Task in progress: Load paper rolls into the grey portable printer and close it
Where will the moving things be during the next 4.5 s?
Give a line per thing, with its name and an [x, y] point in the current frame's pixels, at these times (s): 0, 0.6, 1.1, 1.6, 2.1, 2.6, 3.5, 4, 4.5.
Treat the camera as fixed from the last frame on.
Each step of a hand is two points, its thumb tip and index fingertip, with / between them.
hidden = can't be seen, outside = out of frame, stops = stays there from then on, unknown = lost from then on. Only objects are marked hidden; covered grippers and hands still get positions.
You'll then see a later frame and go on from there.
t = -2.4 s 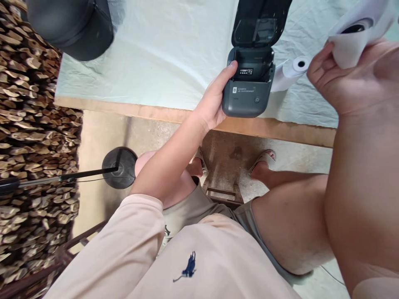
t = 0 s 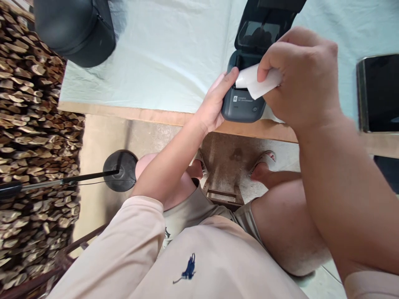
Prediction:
grey portable printer: [246, 87] [247, 91] [245, 87] [247, 89] [247, 90] [242, 91] [230, 93] stops
thin white paper roll with wide core: [257, 80] [261, 77] [260, 65] [258, 82] [262, 86] [289, 60] [233, 77] [224, 72] [220, 56]
left hand: [239, 69]/[244, 75] [248, 82]/[246, 74] [238, 67]/[246, 71] [240, 71]/[244, 75] [243, 72]/[244, 76] unknown
right hand: [264, 78]/[260, 83] [263, 86]/[255, 71] [258, 75]/[261, 68] [279, 65]/[285, 65] [264, 103]/[258, 79] [275, 83]/[304, 63] [282, 81]/[289, 80] [307, 78]/[313, 72] [247, 129]/[263, 137]

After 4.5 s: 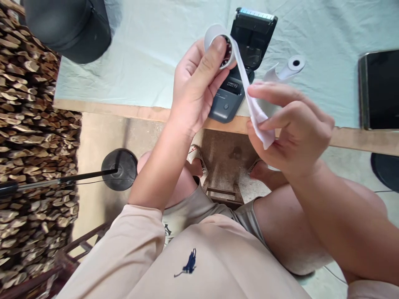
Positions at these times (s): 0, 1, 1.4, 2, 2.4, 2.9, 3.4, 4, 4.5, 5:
thin white paper roll with wide core: [221, 50] [251, 80] [268, 95] [271, 88] [271, 88] [268, 95] [261, 87] [262, 86] [246, 88] [251, 79]
left hand: [213, 32]/[225, 42] [249, 53]/[253, 88] [289, 83]/[277, 94] unknown
right hand: [248, 126]/[264, 135] [244, 130]/[256, 125] [261, 110]/[262, 93] [269, 102]/[271, 83] [267, 105]/[270, 75] [274, 98]/[264, 88] [258, 107]/[270, 69] [255, 107]/[259, 76] [240, 96]/[240, 85] [245, 91]/[245, 76]

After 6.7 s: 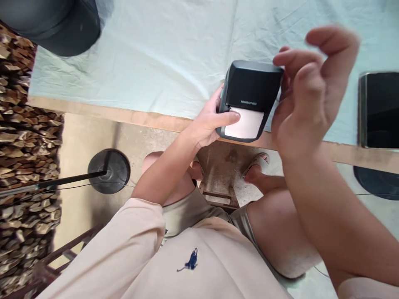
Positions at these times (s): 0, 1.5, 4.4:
thin white paper roll with wide core: [244, 122] [255, 100] [355, 70]
left hand: [244, 113]/[241, 91] [236, 82]/[254, 94] [240, 86]/[263, 92]
right hand: [301, 74]/[304, 36] [334, 47]/[326, 49] [387, 58]/[350, 56]

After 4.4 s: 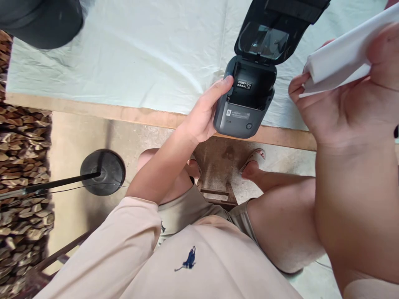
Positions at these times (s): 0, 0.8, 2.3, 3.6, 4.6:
thin white paper roll with wide core: [349, 54] [336, 69] stops
thick white paper roll with narrow core: hidden [263, 81] [243, 117] [254, 93] [299, 99]
left hand: [233, 77]/[256, 82] [235, 77]/[252, 82] [237, 97]/[241, 64] [238, 83]/[251, 83] [228, 73]/[255, 69]
right hand: [382, 40]/[344, 39] [258, 89]/[260, 81] [276, 74]/[273, 53] [272, 81]/[279, 77] [276, 113]/[288, 94]

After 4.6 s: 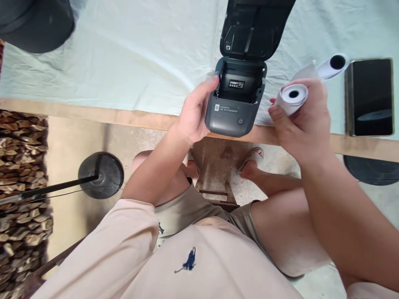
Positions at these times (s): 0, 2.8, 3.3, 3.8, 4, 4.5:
thin white paper roll with wide core: [325, 70] [241, 101] [224, 122] [223, 121] [226, 119] [243, 96]
thick white paper roll with narrow core: [291, 99] [279, 94] stops
left hand: [218, 74]/[245, 69] [239, 107]/[237, 80] [214, 84]/[228, 78] [202, 66]/[229, 68] [207, 74]/[232, 82] [222, 76]/[238, 79]
right hand: [268, 113]/[280, 94] [278, 69]/[288, 31] [265, 83]/[273, 39] [236, 99]/[260, 28] [237, 108]/[257, 40] [320, 49]/[329, 29]

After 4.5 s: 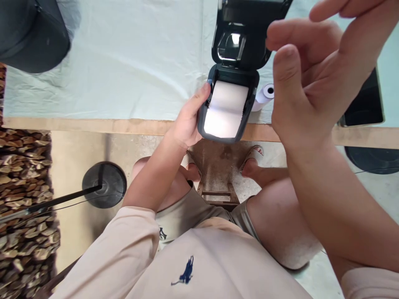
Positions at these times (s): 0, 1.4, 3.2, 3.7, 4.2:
thin white paper roll with wide core: [229, 98] [311, 77] [324, 75] stops
thick white paper roll with narrow core: [264, 95] [264, 95] [289, 77] [236, 81] [245, 78]
right hand: [289, 51]/[296, 32] [301, 95]/[325, 60] [272, 93]/[292, 55] [244, 94]/[237, 77] [251, 95]/[252, 80]

